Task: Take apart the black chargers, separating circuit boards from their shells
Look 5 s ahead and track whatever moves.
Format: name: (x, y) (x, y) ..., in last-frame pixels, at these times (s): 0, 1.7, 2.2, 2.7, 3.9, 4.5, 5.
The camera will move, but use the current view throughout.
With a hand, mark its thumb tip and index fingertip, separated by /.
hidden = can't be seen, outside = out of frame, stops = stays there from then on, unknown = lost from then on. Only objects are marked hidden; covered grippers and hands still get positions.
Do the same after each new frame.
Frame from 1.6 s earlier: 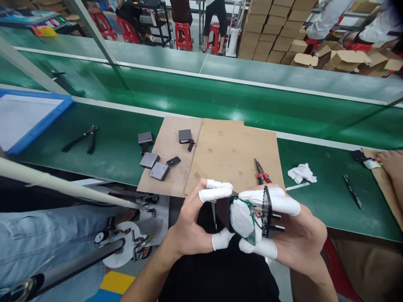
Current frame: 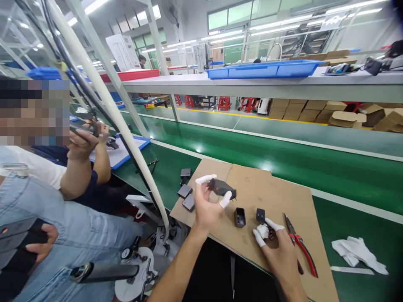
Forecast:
black charger shell: (220, 187) (212, 207) (212, 225) (212, 245) (230, 258) (226, 243) (231, 246)
green circuit board with white pad: hidden (216, 206) (216, 223) (215, 241) (232, 253) (236, 246) (242, 251)
red and black pliers: (294, 237) hidden hidden (290, 237) (300, 231) (311, 266) (282, 281)
left hand: (230, 193)/(213, 179) (199, 197)/(198, 190) unknown

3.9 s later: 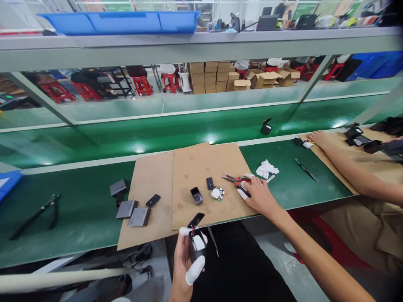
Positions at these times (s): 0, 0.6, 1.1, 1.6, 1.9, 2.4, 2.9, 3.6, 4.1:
black charger shell: (198, 247) (188, 239) (192, 240) (194, 240) (197, 238) (204, 227) (209, 219) (173, 211) (190, 206)
green circuit board with white pad: (198, 242) (198, 235) (203, 236) (206, 234) (209, 232) (213, 222) (216, 218) (230, 192) (228, 183)
red and black pliers: (239, 181) (245, 206) (233, 235) (233, 235) (234, 234) (233, 221) (235, 217) (260, 194) (251, 187)
left hand: (203, 256)/(192, 229) (196, 254)/(193, 222) (196, 250)/(201, 219) (199, 250)/(205, 218) (200, 248)/(208, 218) (205, 238)/(211, 215) (211, 221)/(208, 214) (198, 214)/(185, 204) (204, 208)/(191, 199)
right hand: (243, 189)/(242, 187) (258, 213)/(251, 209) (251, 247)/(243, 247) (250, 246)/(246, 246) (251, 245)/(251, 247) (235, 226)/(238, 223) (238, 222)/(240, 219) (266, 200)/(262, 201) (252, 188)/(261, 191)

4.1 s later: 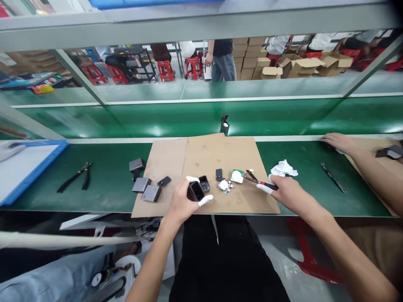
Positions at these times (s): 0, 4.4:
black charger shell: (196, 191) outside
left hand: (210, 196)/(197, 184) outside

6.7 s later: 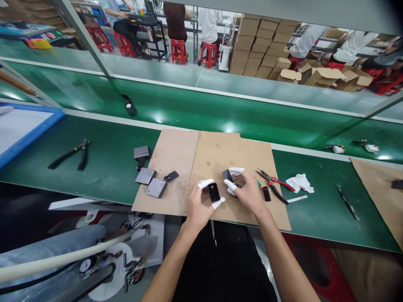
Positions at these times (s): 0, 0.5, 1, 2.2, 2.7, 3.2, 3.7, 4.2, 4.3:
black charger shell: (213, 192) (215, 192) (214, 195) (215, 191) (215, 220) (223, 229) (225, 226) (214, 199) (214, 199)
circuit board with white pad and plug cap: (232, 188) (233, 186) (233, 186) (245, 193) (256, 229) (252, 232) (252, 228) (238, 200) (237, 200)
left hand: (222, 197)/(214, 182) (223, 198)/(213, 182) (230, 206)/(214, 183) (221, 201)/(211, 181) (223, 238)/(213, 205) (229, 245)/(223, 211) (230, 245)/(224, 210) (221, 212)/(209, 188) (218, 209)/(205, 187)
right hand: (228, 181)/(229, 171) (229, 188)/(235, 178) (230, 197)/(235, 188) (251, 191)/(240, 185) (271, 250)/(252, 207) (255, 253)/(257, 213) (253, 241)/(258, 212) (233, 204)/(239, 192) (232, 203)/(239, 191)

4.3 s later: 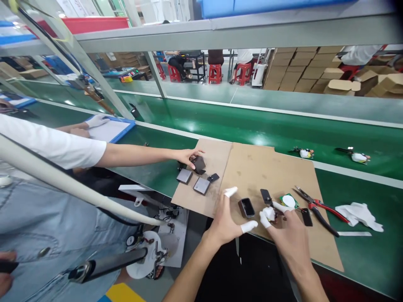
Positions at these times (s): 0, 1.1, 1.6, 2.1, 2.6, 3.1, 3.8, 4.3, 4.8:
circuit board with white pad and plug cap: (269, 214) (264, 206) stops
black charger shell: (199, 164) (198, 167) (213, 169) (226, 184) (229, 186) (230, 184) stops
green circuit board with white pad: hidden hidden (215, 162) (229, 179) (231, 183) (231, 180) stops
circuit board with white pad and black cap: (305, 154) (305, 154) (305, 154) (285, 135) (273, 128) (289, 133) (316, 139) (348, 178) (357, 188)
circuit board with white pad and black cap: (360, 158) (360, 158) (360, 158) (360, 158) (360, 158) (307, 125) (333, 134) (366, 176) (395, 182)
left hand: (250, 216)/(237, 191) (199, 181)/(201, 165) (224, 174)/(217, 161) (238, 186)/(228, 177) (238, 188)/(228, 180) (239, 186)/(227, 177) (241, 186)/(228, 177) (243, 190)/(232, 179) (244, 191)/(232, 178)

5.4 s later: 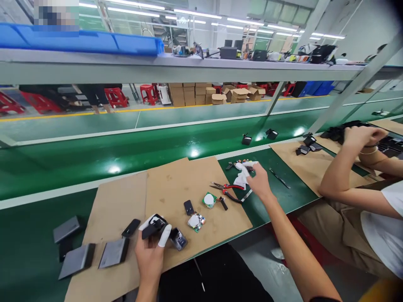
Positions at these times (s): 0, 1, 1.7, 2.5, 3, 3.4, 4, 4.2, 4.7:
red and black pliers: (225, 188) (235, 187) (237, 248) (233, 266) (233, 266) (234, 263) (231, 253) (230, 250) (248, 226)
black charger shell: (156, 228) (164, 253) (163, 280) (170, 292) (173, 289) (182, 282) (185, 270) (185, 266) (129, 267)
green circuit board with white pad: (157, 221) (166, 245) (181, 268) (187, 283) (189, 280) (198, 273) (199, 263) (200, 258) (211, 229)
circuit board with white pad and black cap: (248, 164) (247, 172) stops
left hand: (170, 226)/(156, 219) (179, 259)/(162, 232) (162, 274)/(171, 260) (169, 278)/(179, 271) (174, 280)/(180, 269) (188, 271)/(188, 270) (193, 259)/(190, 247) (191, 255)/(188, 244) (142, 252)/(140, 246)
right hand: (244, 170)/(241, 166) (238, 195)/(232, 193) (252, 262)/(244, 266) (249, 280)/(237, 282) (250, 281)/(238, 280) (237, 278)/(235, 265) (230, 268)/(241, 260) (230, 262)/(241, 255) (248, 236)/(248, 236)

